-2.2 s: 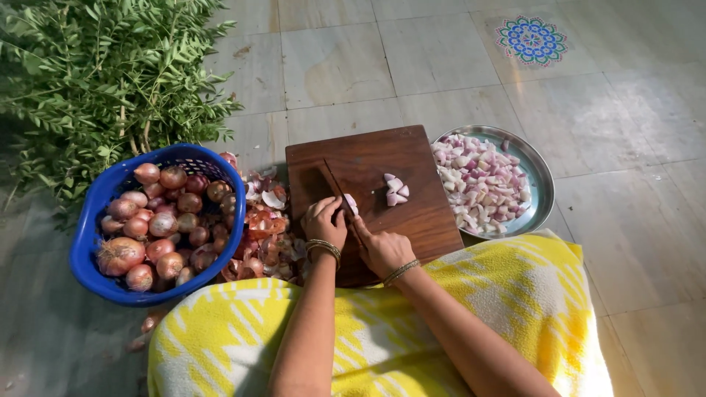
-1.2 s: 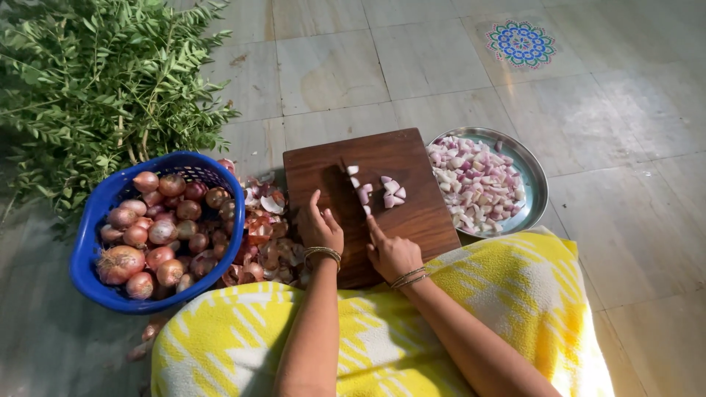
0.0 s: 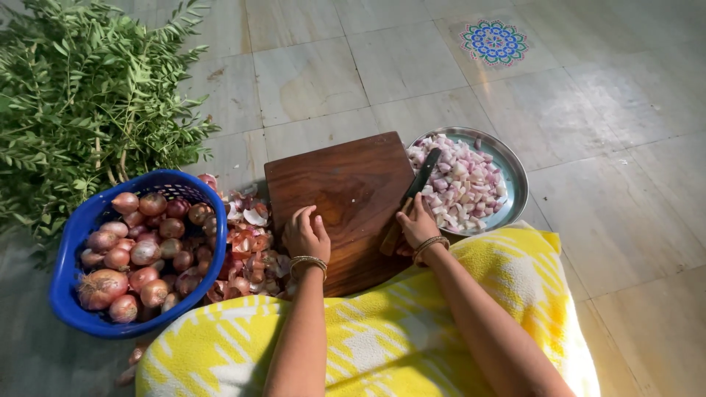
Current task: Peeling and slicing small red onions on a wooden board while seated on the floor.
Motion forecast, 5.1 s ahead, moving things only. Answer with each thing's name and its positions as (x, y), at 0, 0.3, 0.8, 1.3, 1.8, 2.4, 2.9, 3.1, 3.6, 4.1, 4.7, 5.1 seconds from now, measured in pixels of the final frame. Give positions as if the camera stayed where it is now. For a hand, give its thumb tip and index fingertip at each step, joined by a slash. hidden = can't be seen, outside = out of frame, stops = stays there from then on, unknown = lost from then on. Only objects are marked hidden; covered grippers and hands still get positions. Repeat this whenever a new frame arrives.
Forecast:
wooden-handled kitchen knife: (414, 193) (411, 197) (392, 199) (421, 191) (393, 200) (392, 196) (402, 190) (403, 191) (403, 195) (404, 195) (404, 197) (398, 198)
left hand: (317, 217)/(313, 207) (324, 215)/(315, 209) (325, 214)/(318, 211) (324, 216)/(318, 213) (285, 192)/(286, 188) (187, 233)/(177, 221) (198, 208)/(183, 184) (190, 198)/(181, 191) (192, 204)/(185, 199) (197, 208)/(187, 203) (202, 228)/(183, 217) (185, 204)/(157, 196)
right hand: (398, 213)/(422, 191) (388, 223)/(417, 198) (377, 236)/(384, 205) (398, 214)/(410, 200) (377, 229)/(386, 214) (374, 225)/(383, 210) (384, 221)/(394, 205) (386, 222)/(394, 207) (386, 224)/(394, 210) (387, 224)/(396, 209) (387, 227)/(396, 213) (384, 230)/(401, 196)

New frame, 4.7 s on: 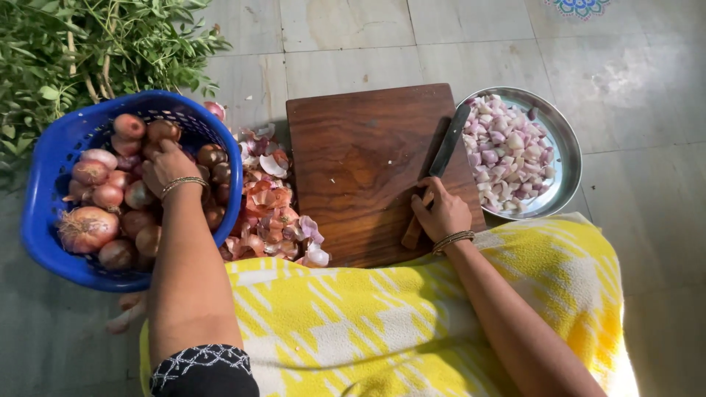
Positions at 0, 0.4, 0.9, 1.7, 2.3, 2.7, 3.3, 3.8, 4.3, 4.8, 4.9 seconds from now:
wooden-handled kitchen knife: (438, 168) (430, 167) (407, 178) (373, 187) (370, 180) (369, 182) (360, 172) (361, 181) (361, 179) (390, 184) (362, 197)
small red onion: hidden (174, 135) (354, 190) (353, 187) (355, 187) (355, 187) (357, 188) (331, 185) (310, 177) (292, 169) (295, 168)
left hand: (197, 165)/(175, 149) (187, 135)/(153, 119) (362, 197)/(353, 175) (359, 197)/(353, 172) (362, 199)/(358, 174) (364, 196)/(357, 171) (366, 200)/(358, 172) (322, 188)/(318, 164) (326, 183)/(299, 164) (309, 167)/(275, 158) (311, 167)/(276, 158)
right hand: (413, 198)/(424, 183) (408, 200)/(433, 166) (403, 209)/(406, 198) (386, 233)/(388, 197) (379, 223)/(381, 185) (379, 227)/(379, 192) (377, 228)/(376, 187) (373, 233)/(374, 194) (373, 232)/(375, 193) (391, 231)/(404, 192) (376, 242)/(382, 201)

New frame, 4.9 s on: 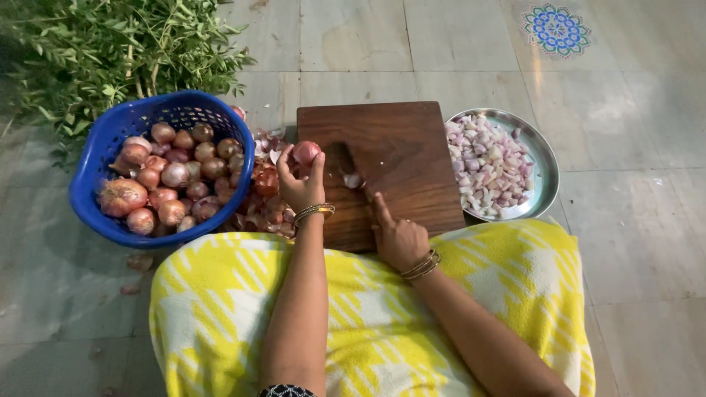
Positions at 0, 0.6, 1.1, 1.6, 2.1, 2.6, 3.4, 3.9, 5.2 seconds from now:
wooden-handled kitchen knife: (365, 185) (368, 171) (368, 175) (367, 176) (368, 176) (365, 179) (361, 174) (355, 172) (398, 177)
small red onion: (307, 154) (354, 177) (350, 178) (353, 180) (354, 177) (354, 177) (337, 175) (323, 166) (367, 182)
left hand: (321, 154)/(292, 145) (366, 190)/(351, 164) (359, 189)/(348, 167) (364, 191)/(352, 166) (366, 187)/(352, 163) (364, 183)/(352, 164) (333, 178)/(337, 162) (338, 170)/(315, 152) (376, 191)/(374, 159)
right hand: (376, 228)/(383, 191) (380, 217)/(385, 183) (378, 221)/(379, 187) (377, 222)/(379, 186) (376, 220)/(377, 185) (370, 230)/(374, 195) (368, 221)/(370, 187) (368, 218)/(370, 184) (389, 203)/(407, 185)

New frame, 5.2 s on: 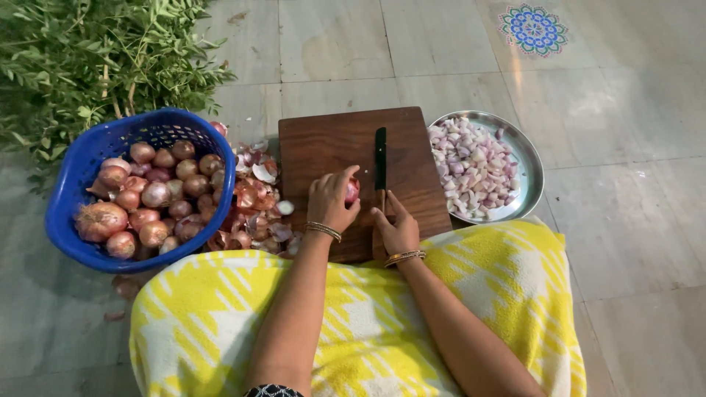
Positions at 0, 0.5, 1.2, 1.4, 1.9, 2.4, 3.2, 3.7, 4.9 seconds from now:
wooden-handled kitchen knife: (381, 184) (380, 184) (380, 185) (379, 185) (362, 179) (353, 186) (358, 207) (358, 210) (350, 214)
small red onion: (349, 191) (327, 201) (326, 197) (334, 190) (339, 184) (326, 179) (322, 170) (323, 171) (295, 169)
piece of red onion skin: hidden (338, 176) (247, 167) stops
left hand: (359, 200)/(355, 168) (322, 165)/(321, 161) (335, 212)/(327, 177) (347, 203)/(325, 174) (347, 195)/(333, 170) (329, 193)/(325, 168) (321, 179)/(324, 159) (324, 180)/(327, 160) (309, 182)/(288, 160)
right hand: (373, 211)/(391, 191) (372, 210)/(390, 191) (371, 209)/(390, 189) (372, 209)/(390, 190) (362, 220)/(376, 187) (361, 228)/(365, 193) (366, 240)/(373, 211) (368, 243)/(374, 215) (365, 254)/(364, 221)

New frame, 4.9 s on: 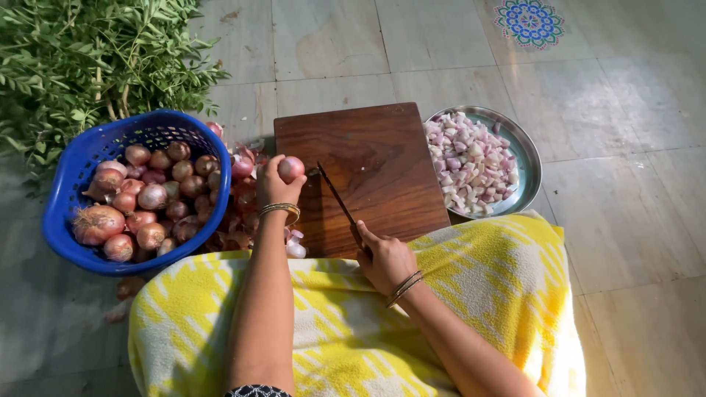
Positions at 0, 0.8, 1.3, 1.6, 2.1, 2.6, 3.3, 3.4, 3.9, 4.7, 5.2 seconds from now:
wooden-handled kitchen knife: (346, 213) (354, 187) (345, 195) (340, 189) (330, 177) (346, 192) (371, 172) (380, 170) (388, 176) stops
small red onion: (291, 169) (328, 178) (329, 179) (330, 179) (329, 179) (320, 174) (320, 174) (322, 173) (340, 178) (359, 202) (361, 201)
left hand: (305, 181)/(285, 160) (339, 192)/(319, 164) (335, 191)/(320, 176) (330, 189)/(320, 175) (335, 183)/(319, 169) (324, 184)/(313, 166) (328, 186)/(303, 156) (336, 189)/(314, 157) (342, 191)/(330, 167) (347, 197)/(346, 196) (347, 198)/(344, 197)
right hand: (362, 252)/(360, 219) (366, 236)/(373, 200) (364, 238)/(358, 206) (354, 230)/(351, 199) (355, 217)/(343, 188) (357, 236)/(360, 204) (370, 210)/(380, 181) (377, 205)/(389, 179) (383, 196)/(395, 178) (367, 205)/(368, 191) (369, 203)/(369, 187)

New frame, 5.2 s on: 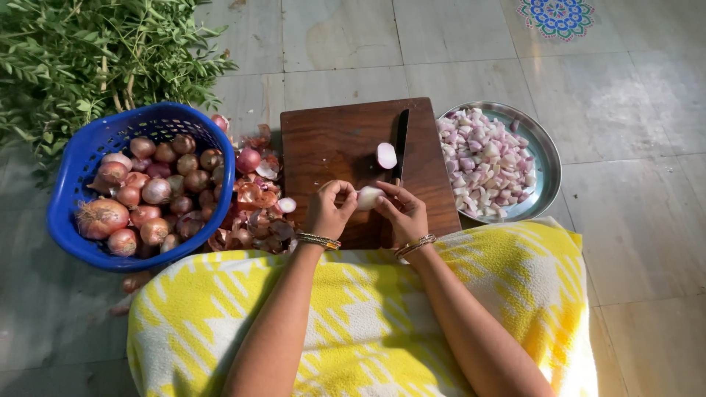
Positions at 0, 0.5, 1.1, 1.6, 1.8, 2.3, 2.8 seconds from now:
small red onion: (370, 197) (379, 196) (382, 193) (384, 197) (382, 198) (379, 192) (375, 203)
left hand: (355, 194)/(352, 193) (363, 196)/(359, 196) (328, 185)/(325, 180) (371, 200)/(364, 194) (368, 195)/(363, 194) (367, 196)/(362, 195) (350, 189)/(344, 189)
right hand: (378, 199)/(378, 183) (377, 197)/(378, 182) (393, 188)/(387, 181) (394, 184)/(388, 182) (394, 186)/(386, 181) (381, 194)/(375, 175) (371, 212)/(368, 186)

